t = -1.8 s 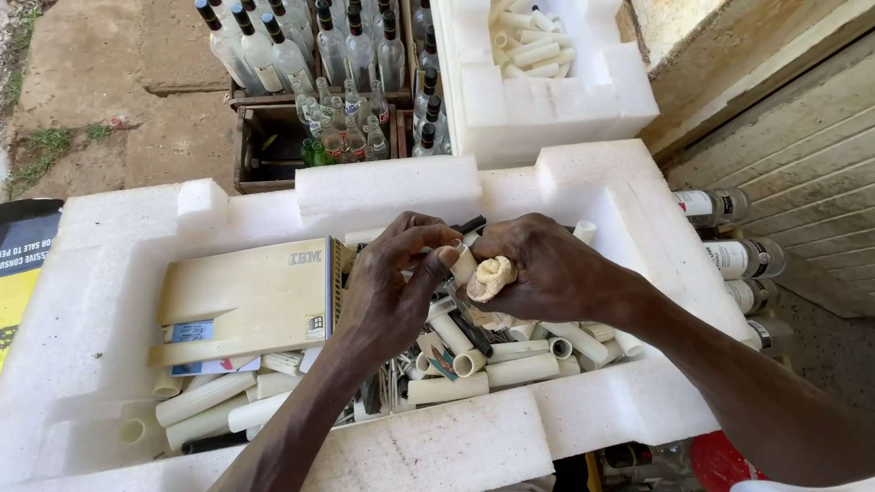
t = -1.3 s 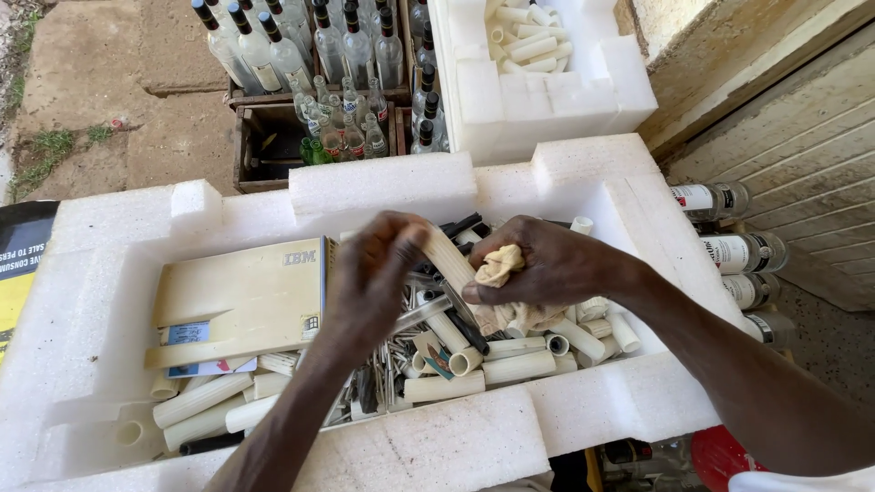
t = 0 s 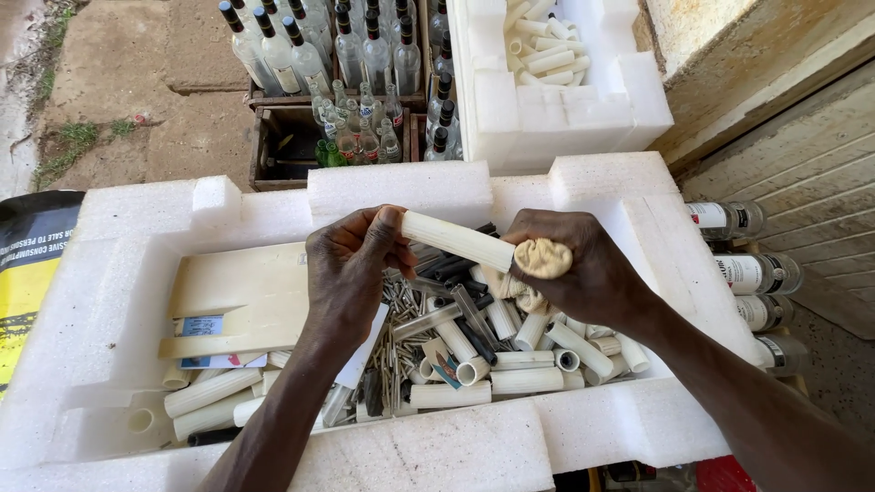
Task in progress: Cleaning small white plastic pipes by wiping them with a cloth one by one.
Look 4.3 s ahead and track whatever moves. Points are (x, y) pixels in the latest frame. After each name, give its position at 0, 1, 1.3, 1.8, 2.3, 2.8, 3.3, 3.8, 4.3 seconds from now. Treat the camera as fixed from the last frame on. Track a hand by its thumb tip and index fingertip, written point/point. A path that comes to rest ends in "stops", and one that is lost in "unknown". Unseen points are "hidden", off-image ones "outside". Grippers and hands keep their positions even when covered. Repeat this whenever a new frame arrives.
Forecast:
beige wiping cloth: (536, 262) (502, 292) (461, 234) (445, 217) (496, 187) (466, 200) (475, 216) (471, 197) (466, 216)
long ribbed white plastic pipe: (459, 241) (414, 221) (428, 220) (461, 273) (475, 259) (463, 260) (459, 261) (460, 266) (442, 247)
left hand: (394, 212)/(415, 220) (412, 208)/(433, 209) (440, 259)/(456, 212) (465, 285)/(465, 254) (473, 281)/(480, 258) (455, 274)/(471, 239) (460, 274)/(460, 253) (467, 274)/(475, 248) (448, 248)/(436, 219)
right hand: (499, 264)/(497, 267) (491, 304)/(466, 287) (457, 266)/(444, 230) (434, 230)/(435, 186) (485, 183)/(483, 195) (461, 204)/(459, 198) (474, 212)/(476, 236) (468, 201)/(475, 207) (465, 232)/(469, 190)

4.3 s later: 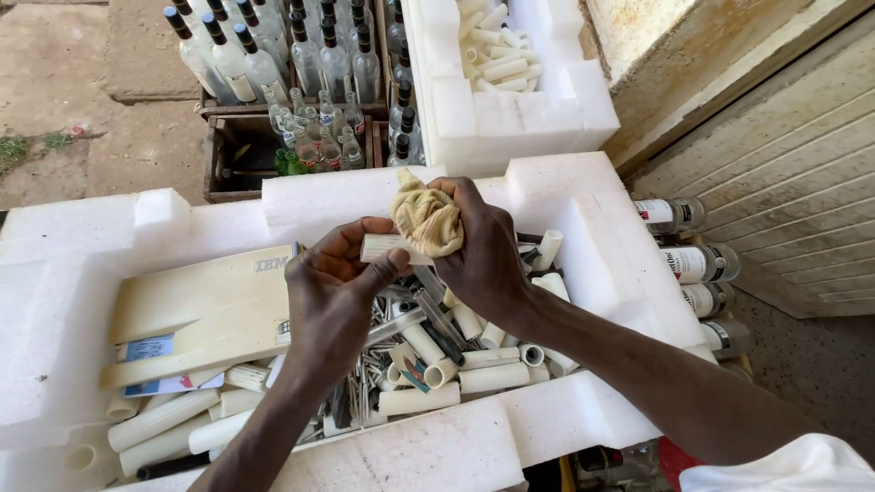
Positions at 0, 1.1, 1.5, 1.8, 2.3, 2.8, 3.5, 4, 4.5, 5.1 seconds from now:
beige wiping cloth: (427, 219) (364, 291) (365, 309) (463, 185) (384, 305) (398, 263) (378, 313) (442, 214) (367, 346) (421, 237)
long ribbed white plastic pipe: (403, 250) (375, 253) (366, 254) (381, 274) (374, 267) (368, 290) (366, 268) (377, 280) (372, 269) (366, 278)
left hand: (409, 250)/(396, 222) (355, 238)/(373, 234) (351, 228)/(370, 215) (373, 230)/(400, 206) (368, 225)/(386, 217) (369, 238)/(390, 227) (371, 226)/(395, 221) (380, 231)/(406, 224) (369, 238)/(387, 244) (369, 225)/(390, 224)
right hand: (426, 234)/(428, 193) (373, 318)/(352, 277) (350, 348)/(343, 297) (446, 185)/(448, 181) (359, 345)/(363, 277) (378, 273)/(378, 216) (359, 314)/(357, 280) (428, 214)/(431, 181) (352, 366)/(334, 326) (412, 239)/(409, 204)

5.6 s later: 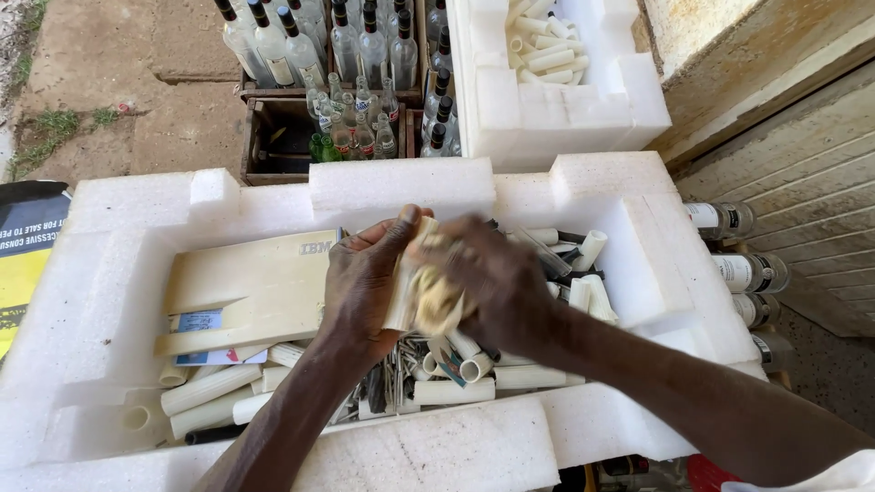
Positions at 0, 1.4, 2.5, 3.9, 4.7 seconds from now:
beige wiping cloth: (436, 288) (499, 219) (554, 202) (547, 320) (448, 226)
long ribbed white plastic pipe: (406, 276) (404, 256) (534, 107) hidden hidden
ribbed white plastic pipe: (541, 316) (541, 316) (541, 316) (531, 321) (399, 257)
left hand: (420, 213)/(435, 220) (390, 192)/(402, 193) (418, 225)/(416, 201) (466, 271)/(477, 251) (412, 229)/(424, 197)
right hand: (418, 296)/(409, 254) (469, 197)/(483, 218) (552, 130)/(551, 145) (563, 329)/(528, 308) (429, 206)/(439, 205)

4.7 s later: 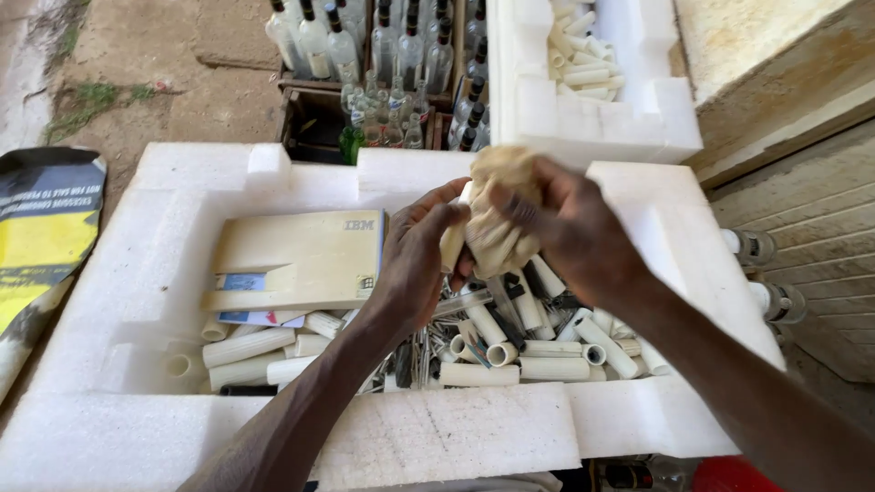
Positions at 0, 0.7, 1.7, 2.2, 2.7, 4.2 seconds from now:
beige wiping cloth: (500, 212) (443, 236) (490, 213) (457, 223) (431, 262) (519, 209)
ribbed white plastic pipe: (457, 232) (448, 211) (452, 254) (435, 253) (445, 226) (454, 233)
left hand: (462, 213)/(471, 187) (437, 196)/(449, 183) (442, 189)/(480, 196) (445, 204)/(455, 191) (439, 196)/(457, 185) (462, 195)/(471, 184)
right hand: (488, 189)/(491, 192) (433, 284)/(435, 231) (491, 191)/(483, 184) (453, 250)/(453, 221) (426, 296)/(426, 287) (516, 198)/(511, 184)

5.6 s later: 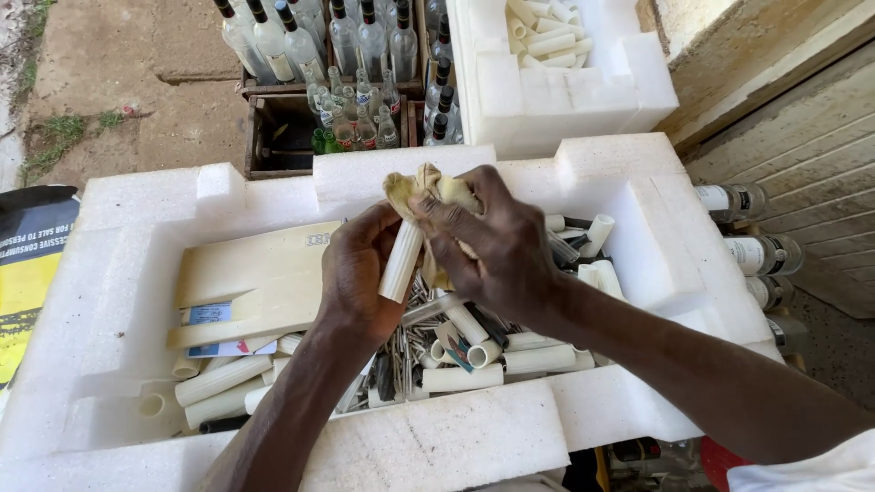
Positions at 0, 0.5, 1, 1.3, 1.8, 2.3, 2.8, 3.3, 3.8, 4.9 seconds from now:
beige wiping cloth: (435, 208) (466, 206) (407, 245) (407, 261) (432, 211) (437, 237) (457, 309) (458, 276) (584, 35) (693, 265)
ribbed white plastic pipe: (403, 254) (404, 249) (394, 244) (401, 235) (405, 252) (404, 246) (390, 236) (435, 176) hidden hidden
left hand: (404, 209)/(419, 198) (405, 200)/(427, 192) (390, 192)/(409, 189) (393, 192)/(414, 193) (407, 199)/(421, 199) (393, 180)/(419, 204) (357, 183)/(390, 195) (374, 193)/(382, 175) (459, 232)/(460, 219) (474, 245)/(475, 233)
right hand: (430, 226)/(425, 225) (468, 177)/(457, 156) (402, 282)/(389, 268) (398, 301)/(373, 279) (430, 224)/(412, 192) (427, 236)/(412, 216) (418, 304)/(414, 294) (442, 224)/(426, 247) outside (596, 300)/(585, 278)

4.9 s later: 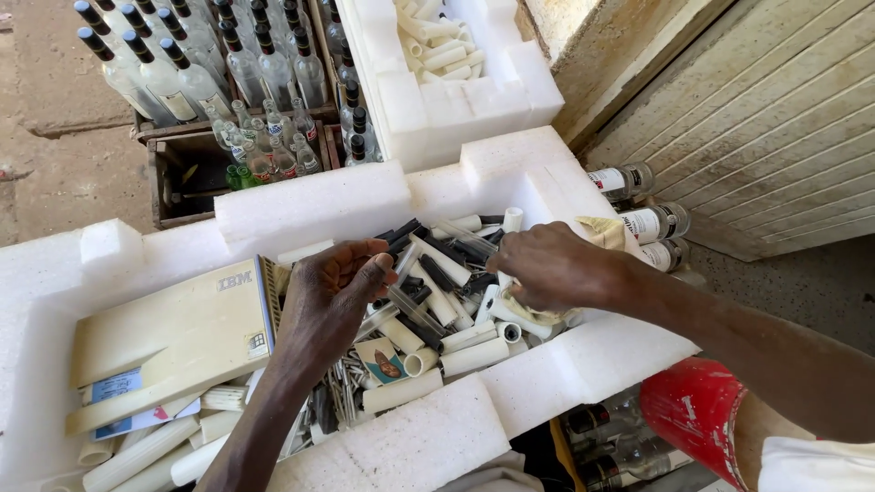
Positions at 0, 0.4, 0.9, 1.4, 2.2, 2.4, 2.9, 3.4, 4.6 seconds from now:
beige wiping cloth: (591, 241) (483, 257) (372, 237) (276, 266) (403, 182) (324, 239) (291, 269) (393, 188) (358, 250)
short white plastic pipe: (507, 280) (414, 251) (311, 252) (315, 248) (312, 261) (312, 270) (318, 247) (316, 264) (310, 265)
left hand: (386, 257)/(388, 245) (313, 219)/(373, 212) (307, 222)/(314, 193) (252, 231)/(314, 208) (294, 222)/(316, 207) (301, 252)/(295, 257) (269, 228)/(300, 232) (303, 226)/(322, 210) (306, 227)/(318, 218)
right hand: (517, 287)/(505, 269) (456, 254)/(430, 220) (352, 181)/(350, 175) (309, 323)/(267, 281) (379, 159)/(388, 118) (340, 278)/(338, 199) (283, 330)/(278, 291) (385, 169)/(404, 128) (329, 230)/(340, 193)

